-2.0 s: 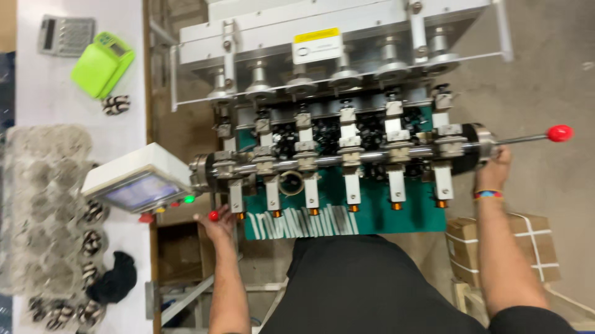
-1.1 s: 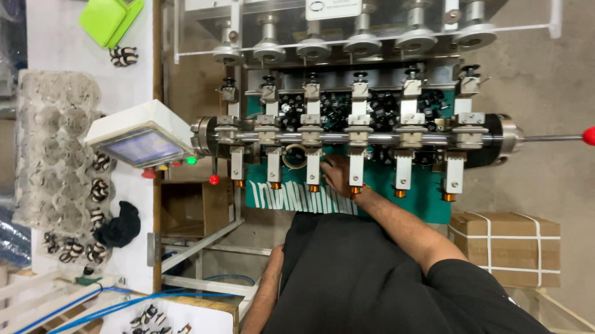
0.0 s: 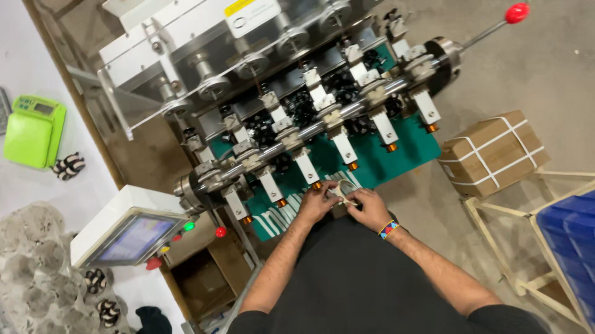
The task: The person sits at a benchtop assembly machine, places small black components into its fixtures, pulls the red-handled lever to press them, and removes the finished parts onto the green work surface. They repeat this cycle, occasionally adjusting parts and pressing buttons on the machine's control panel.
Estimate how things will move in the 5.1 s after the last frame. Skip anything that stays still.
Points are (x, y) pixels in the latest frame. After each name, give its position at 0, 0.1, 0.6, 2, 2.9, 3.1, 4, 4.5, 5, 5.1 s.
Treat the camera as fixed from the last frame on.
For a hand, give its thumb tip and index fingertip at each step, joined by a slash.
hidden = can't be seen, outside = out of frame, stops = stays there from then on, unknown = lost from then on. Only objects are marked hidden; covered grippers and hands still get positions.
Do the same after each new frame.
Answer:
roll of masking tape: (343, 194) (356, 190) (400, 199) (398, 195) (391, 194) (386, 195) (381, 203) (378, 195) (379, 207) (377, 203)
white tape strip: hidden hidden (389, 190) (386, 168) stops
white tape strip: hidden hidden hidden hidden hidden hidden (366, 198) (363, 184) (358, 182) (358, 182)
left hand: (341, 198)/(334, 186) (348, 192)/(344, 186) (385, 184)/(377, 182) (376, 165)/(370, 163) (370, 169)/(363, 166) (368, 175)/(357, 162) (371, 199)/(359, 187) (356, 172)/(352, 164) (361, 199)/(354, 199) (355, 186)/(349, 184)
right hand: (349, 205)/(350, 199) (357, 203)/(358, 196) (395, 199)/(394, 207) (390, 188)/(387, 201) (382, 186)/(380, 199) (374, 194)/(377, 205) (368, 205)/(369, 206) (368, 191)/(368, 202) (368, 208)/(365, 210) (370, 199)/(365, 208)

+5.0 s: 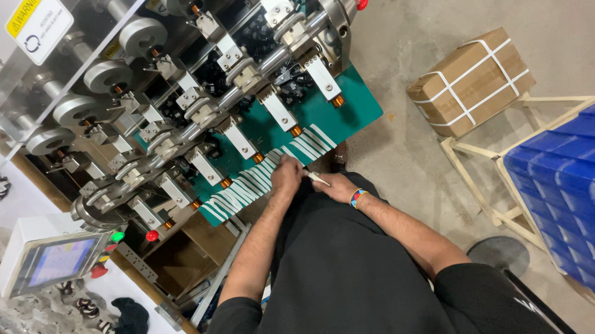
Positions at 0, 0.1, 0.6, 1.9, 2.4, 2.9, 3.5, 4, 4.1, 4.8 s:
roll of masking tape: (320, 179) (320, 175) (340, 169) (230, 141) stops
black-handled scissors: hidden hidden hidden hidden (331, 148) outside outside outside outside (270, 12)
white tape strip: (307, 173) (307, 166) (289, 159) hidden hidden hidden hidden hidden hidden hidden
left hand: (307, 169)/(300, 170) (299, 156)/(292, 156) (292, 169)/(282, 163) (270, 225)/(270, 220) (264, 203)/(270, 200) outside outside outside outside (220, 36)/(218, 51)
right hand: (309, 182)/(310, 182) (313, 170)/(311, 179) (330, 174)/(330, 169) (291, 66)/(284, 47) (350, 156)/(335, 133) outside outside outside outside (289, 30)/outside

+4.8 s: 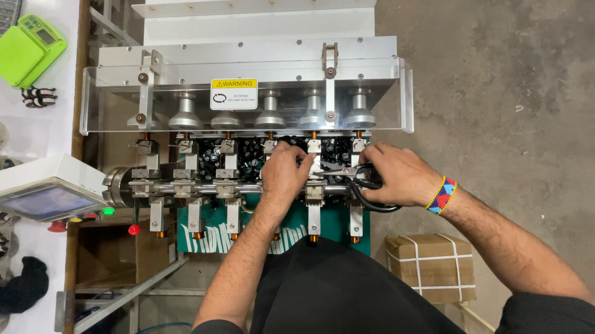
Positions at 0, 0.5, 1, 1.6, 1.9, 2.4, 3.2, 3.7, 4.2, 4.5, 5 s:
black-handled scissors: (355, 175) (346, 198) (371, 221) (311, 182) (290, 187) (315, 221) (263, 195) (247, 195) (211, 192) (227, 211) (185, 179)
left hand: (312, 157)/(303, 160) (307, 148)/(302, 146) (315, 161)/(313, 164) (271, 153)/(263, 156) (268, 150)/(263, 152) (293, 158)/(289, 159) (228, 156)/(225, 155) (214, 158)/(210, 159) (182, 150)/(178, 148) (201, 162)/(202, 161) (146, 153)/(144, 156)
right hand: (360, 194)/(361, 163) (362, 211)/(350, 187) (385, 235)/(370, 207) (317, 211)/(323, 171) (306, 204)/(302, 177) (331, 235)/(319, 206) (277, 211)/(272, 186) (259, 214)/(255, 184) (221, 204)/(219, 179) (237, 226)/(234, 199) (195, 202)/(195, 169)

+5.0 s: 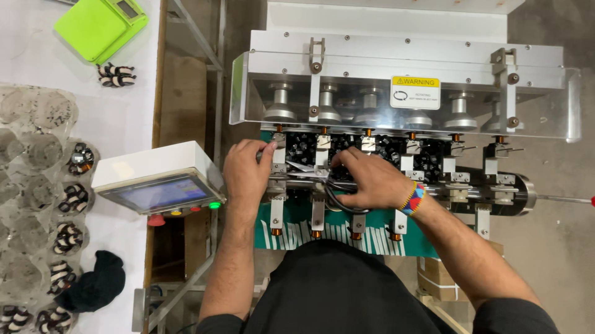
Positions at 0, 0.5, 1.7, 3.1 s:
black-handled scissors: (325, 176) (326, 216) hidden hidden
left hand: (280, 146)/(272, 149) (275, 150)/(274, 150) (302, 149)/(261, 133) (449, 215)/(453, 211)
right hand: (339, 200)/(335, 166) (342, 230)/(337, 206) (386, 239)/(385, 231) (463, 298)/(450, 307)

